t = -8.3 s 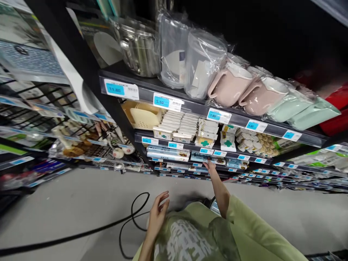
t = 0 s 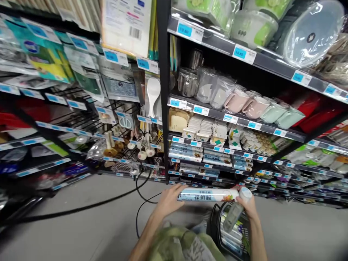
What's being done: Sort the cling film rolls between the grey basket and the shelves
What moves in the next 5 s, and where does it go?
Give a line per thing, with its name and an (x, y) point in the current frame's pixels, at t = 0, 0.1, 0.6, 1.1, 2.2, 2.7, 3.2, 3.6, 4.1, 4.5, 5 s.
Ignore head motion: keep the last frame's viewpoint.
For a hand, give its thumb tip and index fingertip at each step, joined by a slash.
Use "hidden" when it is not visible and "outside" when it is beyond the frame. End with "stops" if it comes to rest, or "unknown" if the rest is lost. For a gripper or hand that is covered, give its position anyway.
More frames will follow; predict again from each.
blue and white cling film roll: (208, 195) (204, 193) (189, 183) (183, 188) (165, 191) (155, 193) (154, 194) (159, 190) (158, 192) (156, 193) (162, 188)
blue and white cling film roll: (237, 210) (233, 209) (218, 204) (212, 209) (205, 212) (205, 211) (201, 210) (203, 206) (204, 208) (204, 207) (206, 202)
left hand: (180, 199)/(188, 186) (183, 196)/(185, 184) (165, 175)/(161, 169) (159, 178)/(156, 170) (136, 181)/(139, 175) (147, 190)/(143, 182) (139, 190)/(138, 176) (147, 179)/(145, 177) (144, 179)/(144, 177) (142, 181)/(142, 178) (126, 183)/(147, 173)
right hand: (235, 194)/(237, 189) (235, 195)/(237, 190) (219, 187)/(221, 185) (214, 192)/(217, 188) (201, 204)/(202, 194) (190, 204)/(192, 192) (189, 219)/(191, 203) (191, 210)/(195, 199) (193, 211)/(196, 199) (193, 212)/(195, 200) (199, 201)/(201, 193)

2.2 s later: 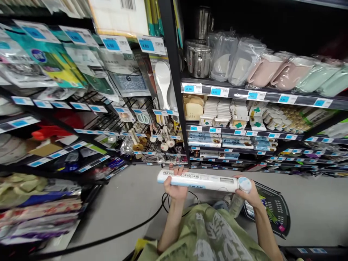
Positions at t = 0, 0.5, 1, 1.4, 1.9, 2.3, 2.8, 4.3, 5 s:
blue and white cling film roll: (198, 181) (189, 183) (189, 184) (192, 180) (192, 182) (190, 182) (195, 178) (256, 162) (270, 170)
blue and white cling film roll: (239, 197) (239, 196) (235, 195) (236, 191) (237, 193) (237, 192) (238, 188) (297, 185) (303, 195)
left hand: (171, 174)/(171, 168) (183, 182)/(177, 174) (177, 182)/(171, 169) (180, 171)/(177, 169) (178, 171)/(176, 169) (176, 173)/(175, 170) (164, 177)/(178, 166) (243, 153)/(234, 153) (255, 158)/(251, 156)
right hand: (234, 190)/(232, 180) (223, 190)/(222, 179) (225, 203)/(224, 189) (225, 195)/(227, 185) (227, 197)/(227, 185) (227, 197)/(227, 186) (231, 187)/(231, 179) (285, 179)/(290, 175) (293, 189)/(295, 183)

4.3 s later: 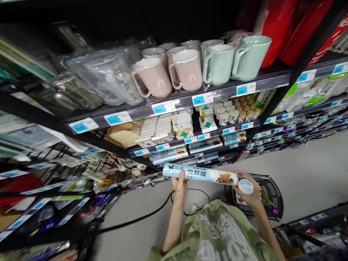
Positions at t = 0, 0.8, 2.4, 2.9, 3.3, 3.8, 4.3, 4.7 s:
blue and white cling film roll: (200, 175) (226, 172) (200, 131) (203, 130) hidden hidden hidden hidden
blue and white cling film roll: (244, 188) (260, 192) hidden hidden (261, 198) (260, 203) (241, 183) (228, 181)
left hand: (182, 170)/(180, 168) (208, 165)/(207, 161) (196, 131)/(197, 130) (203, 132)/(201, 130) unknown
right hand: (234, 184)/(237, 177) (248, 190)/(254, 178) unknown

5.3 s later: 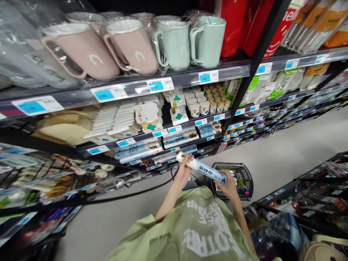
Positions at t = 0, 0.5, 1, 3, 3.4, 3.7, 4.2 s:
blue and white cling film roll: (202, 167) (212, 171) (231, 168) hidden (181, 142) stops
left hand: (186, 156)/(187, 154) (218, 160)/(217, 155) (219, 177)/(223, 167) unknown
right hand: (215, 181)/(218, 173) (207, 175)/(214, 166) (221, 166)/(229, 164) (222, 175)/(222, 177) (223, 182)/(224, 184) (221, 182)/(221, 185) (223, 185)/(223, 189)

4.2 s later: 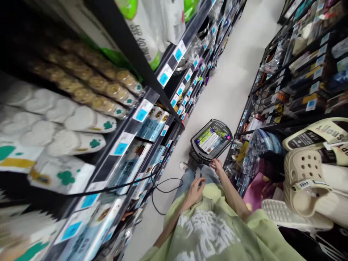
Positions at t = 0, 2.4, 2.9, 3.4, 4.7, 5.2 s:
blue and white cling film roll: hidden (208, 144) (202, 159) (197, 179) outside outside
left hand: (204, 184)/(207, 181) (200, 183)/(203, 181) (206, 174)/(201, 170) (201, 198)/(194, 192) outside outside
right hand: (212, 157)/(214, 158) (204, 149)/(207, 148) (201, 173)/(203, 162) unknown

